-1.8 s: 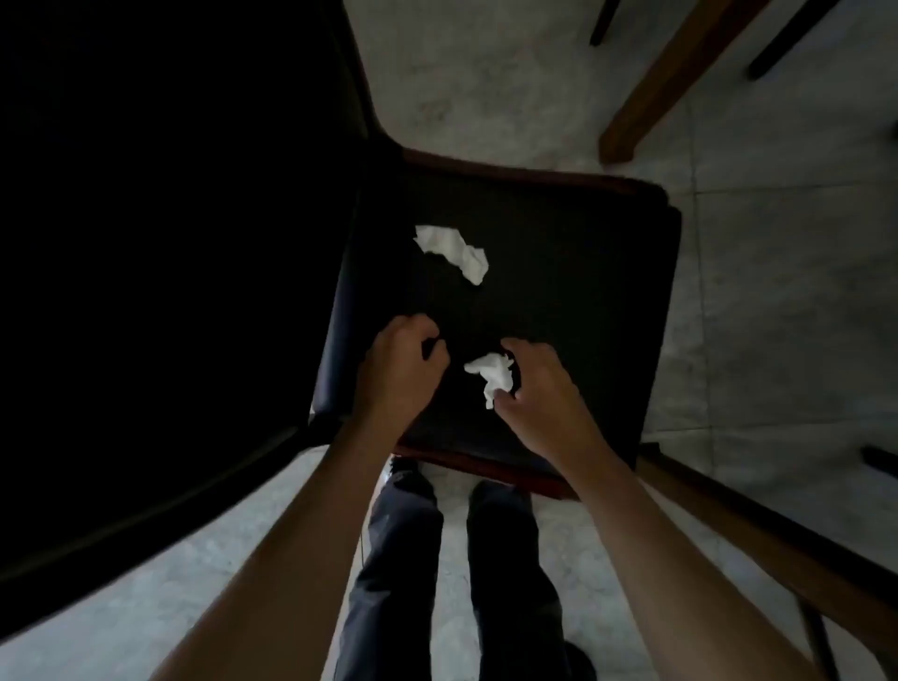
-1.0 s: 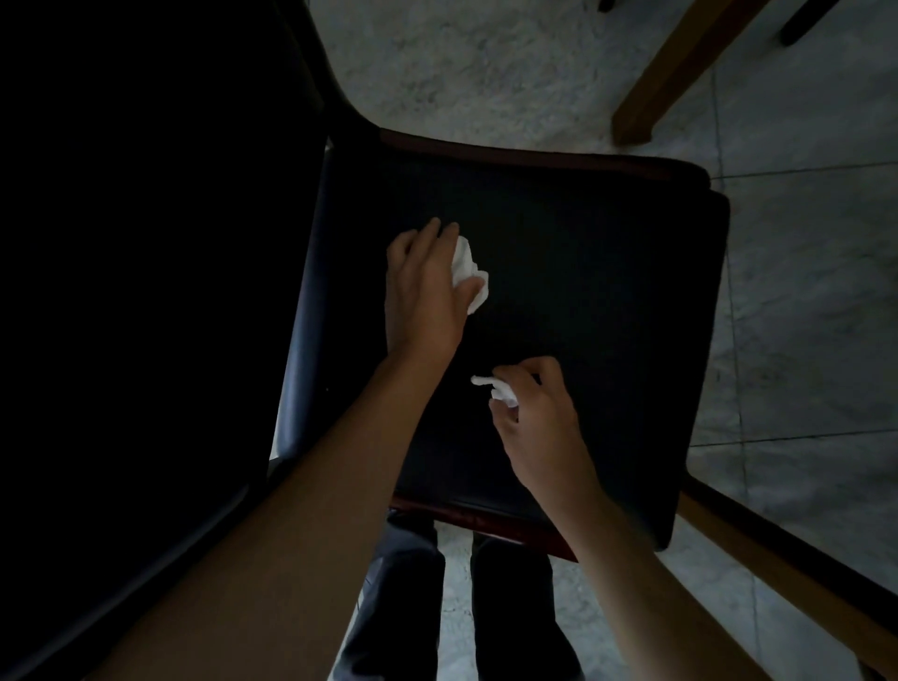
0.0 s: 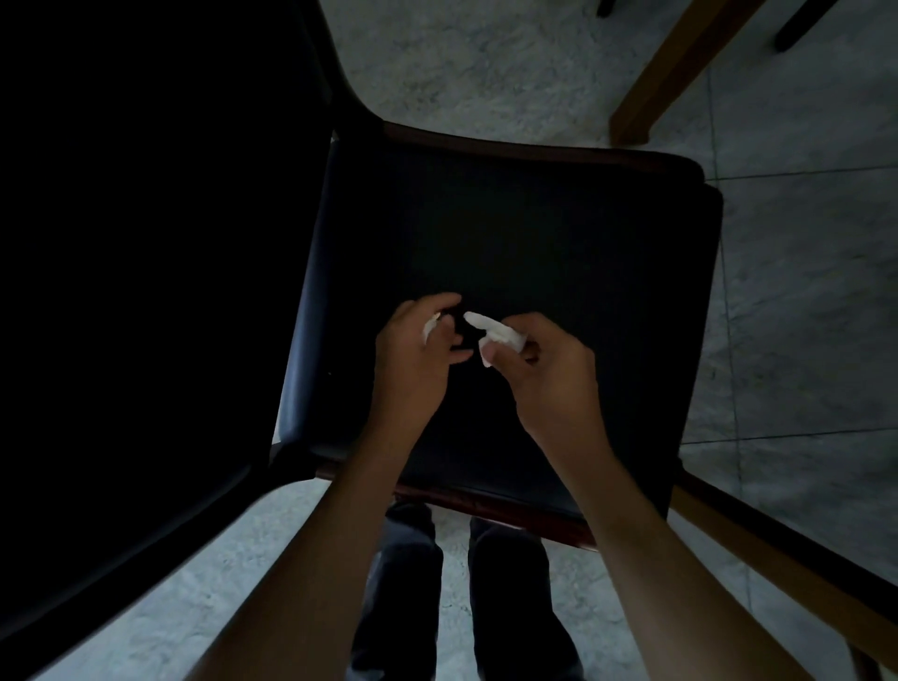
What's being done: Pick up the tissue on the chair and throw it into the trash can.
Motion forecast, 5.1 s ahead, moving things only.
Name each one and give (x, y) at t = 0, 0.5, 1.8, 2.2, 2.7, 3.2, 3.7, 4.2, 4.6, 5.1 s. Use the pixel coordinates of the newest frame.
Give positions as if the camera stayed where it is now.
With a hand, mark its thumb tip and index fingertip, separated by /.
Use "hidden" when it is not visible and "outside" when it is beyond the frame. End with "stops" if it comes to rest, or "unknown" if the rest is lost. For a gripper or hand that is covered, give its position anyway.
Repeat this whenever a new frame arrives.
crumpled white tissue: (431, 327) (456, 351) hidden hidden hidden hidden hidden hidden hidden hidden
left hand: (447, 316)/(460, 299) (481, 334)/(497, 332) unknown
right hand: (484, 341)/(489, 335) (478, 358)/(482, 349) unknown

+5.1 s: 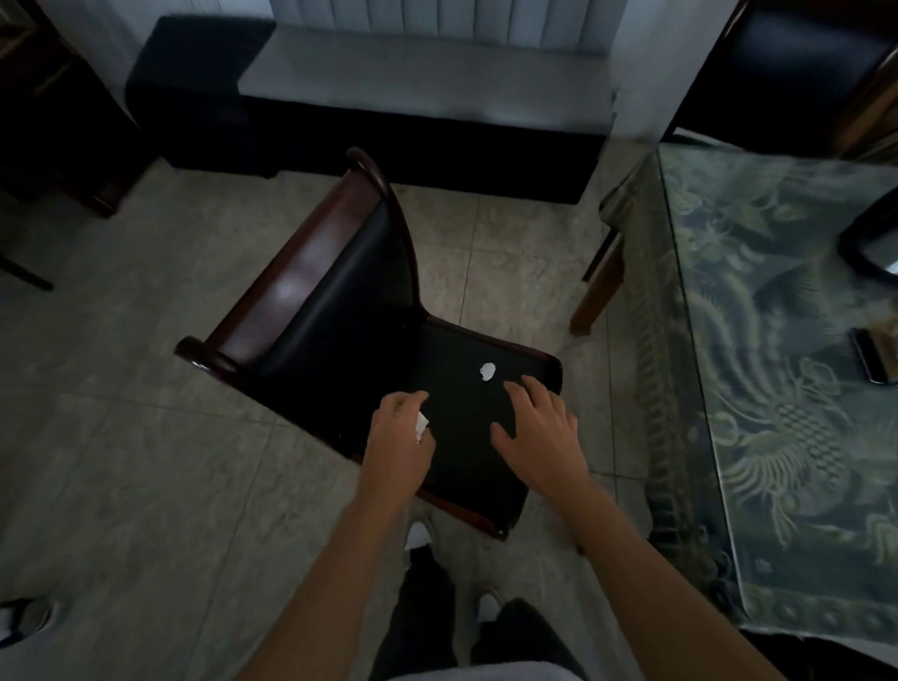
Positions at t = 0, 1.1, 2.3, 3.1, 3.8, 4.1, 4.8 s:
crumpled white tissue: (421, 425) (392, 462) (432, 406) (430, 394) (435, 385) (438, 387) (468, 324)
crumpled white tissue: (487, 371) (487, 371) (487, 371) (484, 376) (445, 383) hidden hidden
left hand: (426, 430)/(421, 391) (402, 457)/(392, 444) (447, 403)/(446, 397) (436, 392)/(437, 384) (443, 374)/(442, 370) (454, 382)/(453, 377) (473, 327)/(469, 311)
right hand: (492, 422)/(510, 379) (414, 462)/(415, 442) (442, 415)/(447, 411) (490, 381)/(484, 370) (447, 392)/(446, 387) (451, 401)/(448, 399) (507, 328)/(518, 301)

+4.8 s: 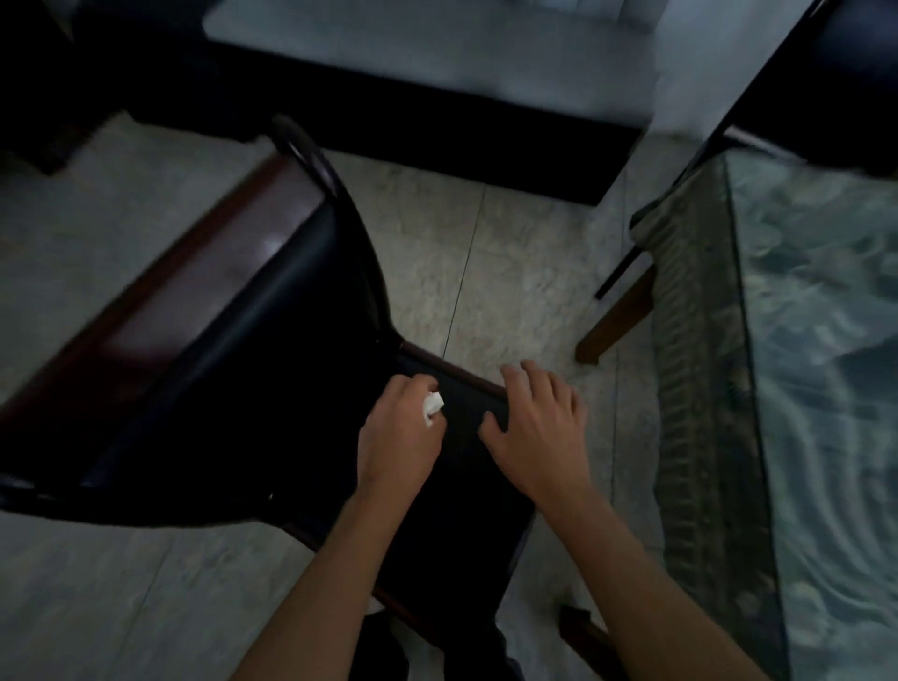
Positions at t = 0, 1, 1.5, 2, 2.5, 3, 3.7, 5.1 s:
crumpled white tissue: (432, 406) outside outside outside outside outside outside outside
left hand: (439, 412)/(436, 385) outside outside outside outside outside outside (890, 56)/(895, 55)
right hand: (488, 417)/(509, 375) (92, 260)/(153, 194) outside outside outside outside outside outside

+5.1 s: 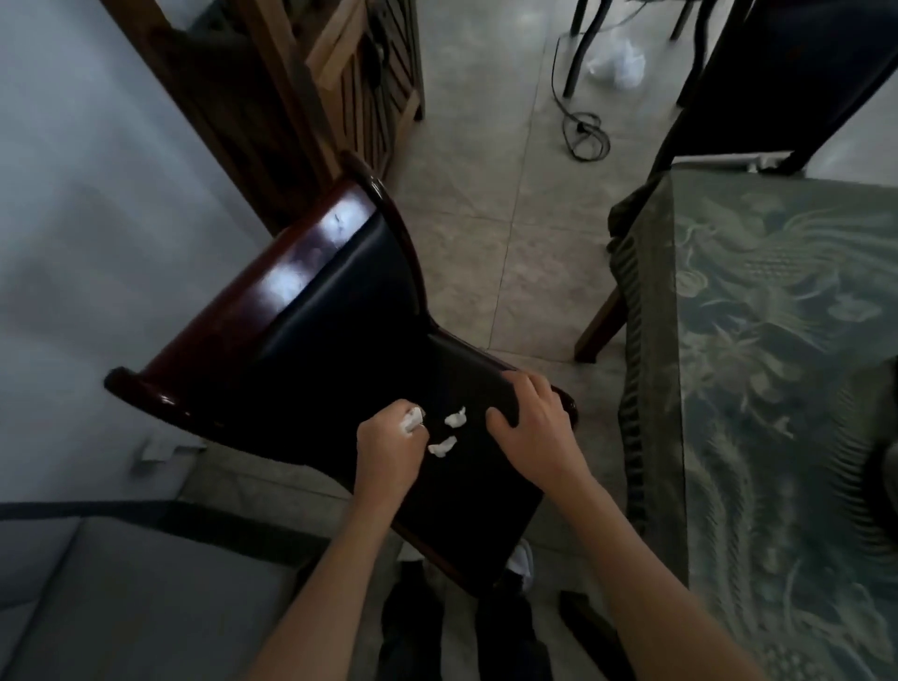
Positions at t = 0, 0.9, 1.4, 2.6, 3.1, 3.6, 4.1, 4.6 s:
crumpled white tissue: (411, 418) (411, 445) (406, 446) (420, 437) (408, 439) (410, 439) (416, 437) (414, 426)
crumpled white tissue: (456, 418) (456, 418) (456, 418) (456, 418) (450, 420) (427, 439) (436, 443) hidden
left hand: (414, 430)/(422, 434) (415, 445)/(416, 445) (415, 443)/(416, 445) (434, 434)/(437, 432) (420, 435)/(415, 424) (413, 419)/(414, 418) (432, 428)/(430, 428) (426, 427)/(425, 424)
right hand: (489, 408)/(502, 372) (444, 447)/(453, 426) (442, 448)/(443, 444) (450, 442)/(449, 431) (450, 429)/(451, 413) (423, 441)/(422, 437) (428, 447)/(432, 441) (443, 428)/(450, 411)

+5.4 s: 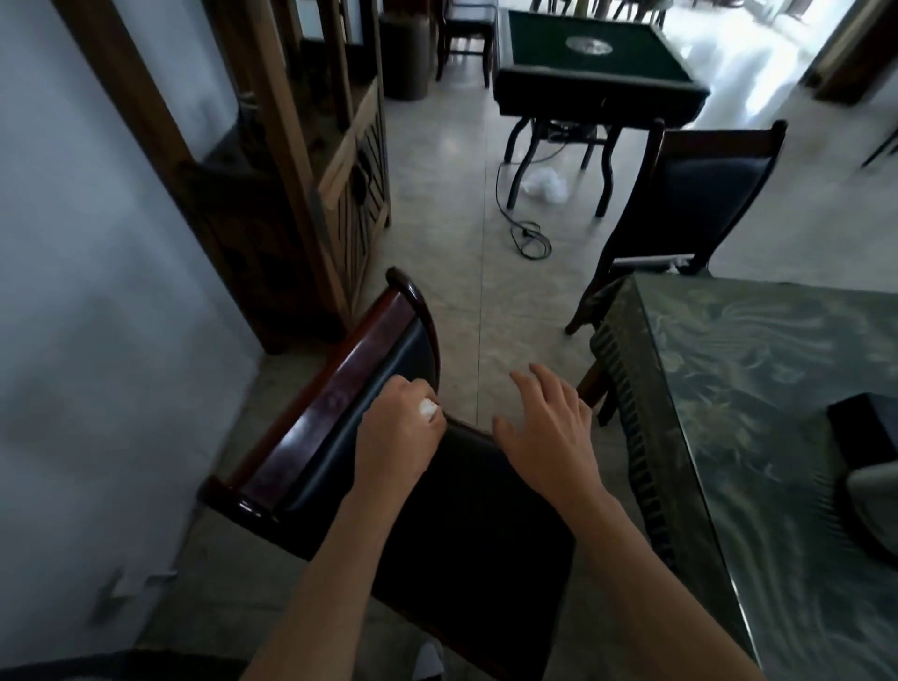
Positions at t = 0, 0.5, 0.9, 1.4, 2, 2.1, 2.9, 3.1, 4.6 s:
crumpled white tissue: (428, 409) (363, 351) (249, 311) (195, 208) (270, 172) (291, 164) (503, 132) (546, 131) (727, 192)
left hand: (438, 408)/(429, 407) (377, 347)/(367, 346) (264, 310)/(256, 306) (205, 204)/(200, 199) (276, 172)/(275, 169) (296, 165)/(294, 162) (506, 134)/(505, 132) (548, 133)/(548, 130) (737, 196)/(732, 195)
right hand: (497, 418)/(516, 372) (433, 350)/(444, 310) (337, 294)/(350, 254) (242, 218)/(267, 195) (296, 187)/(329, 173) (316, 179)/(347, 167) (518, 151)/(543, 153) (556, 149)/(582, 152) (761, 203)/(783, 211)

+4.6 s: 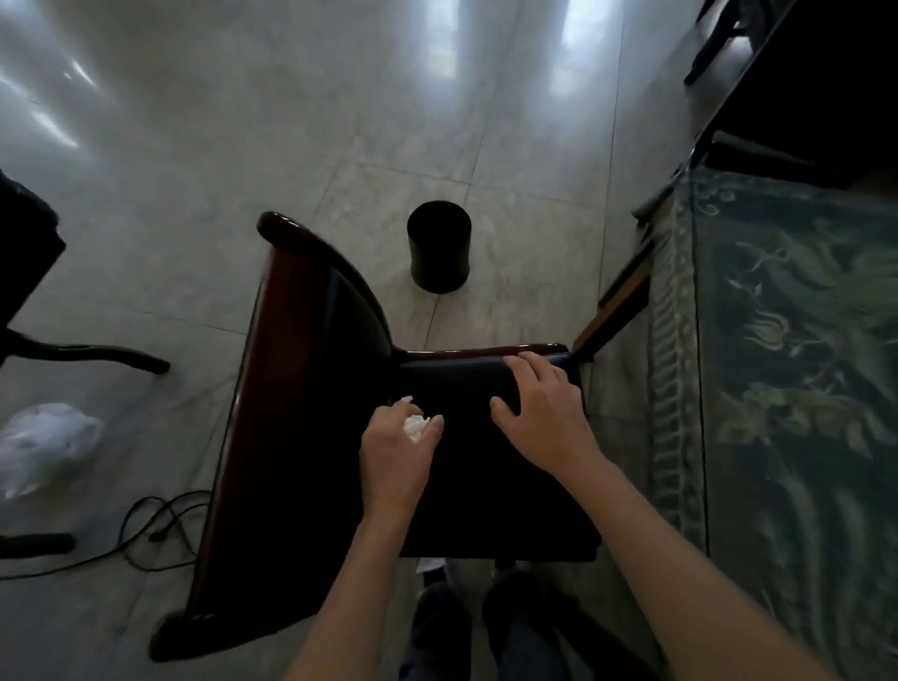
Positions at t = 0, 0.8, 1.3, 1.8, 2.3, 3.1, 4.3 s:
crumpled white tissue: (415, 427) (414, 465) (412, 465) (428, 452) (427, 445) (414, 456) (388, 390)
crumpled white tissue: (424, 439) (424, 439) (440, 446) (444, 459) hidden hidden hidden
crumpled white tissue: (407, 400) (407, 400) (407, 400) (407, 400) (407, 400) (397, 411) (445, 357)
left hand: (437, 417)/(423, 415) (426, 452)/(420, 457) (423, 450)/(421, 456) (440, 434)/(436, 429) (442, 442)/(442, 437) (422, 452)/(422, 449) (401, 389)/(395, 378)
right hand: (490, 399)/(508, 357) (427, 443)/(420, 413) (442, 443)/(436, 434) (440, 446)/(436, 440) (446, 446)/(442, 440) (394, 414)/(400, 397) (431, 358)/(435, 349)

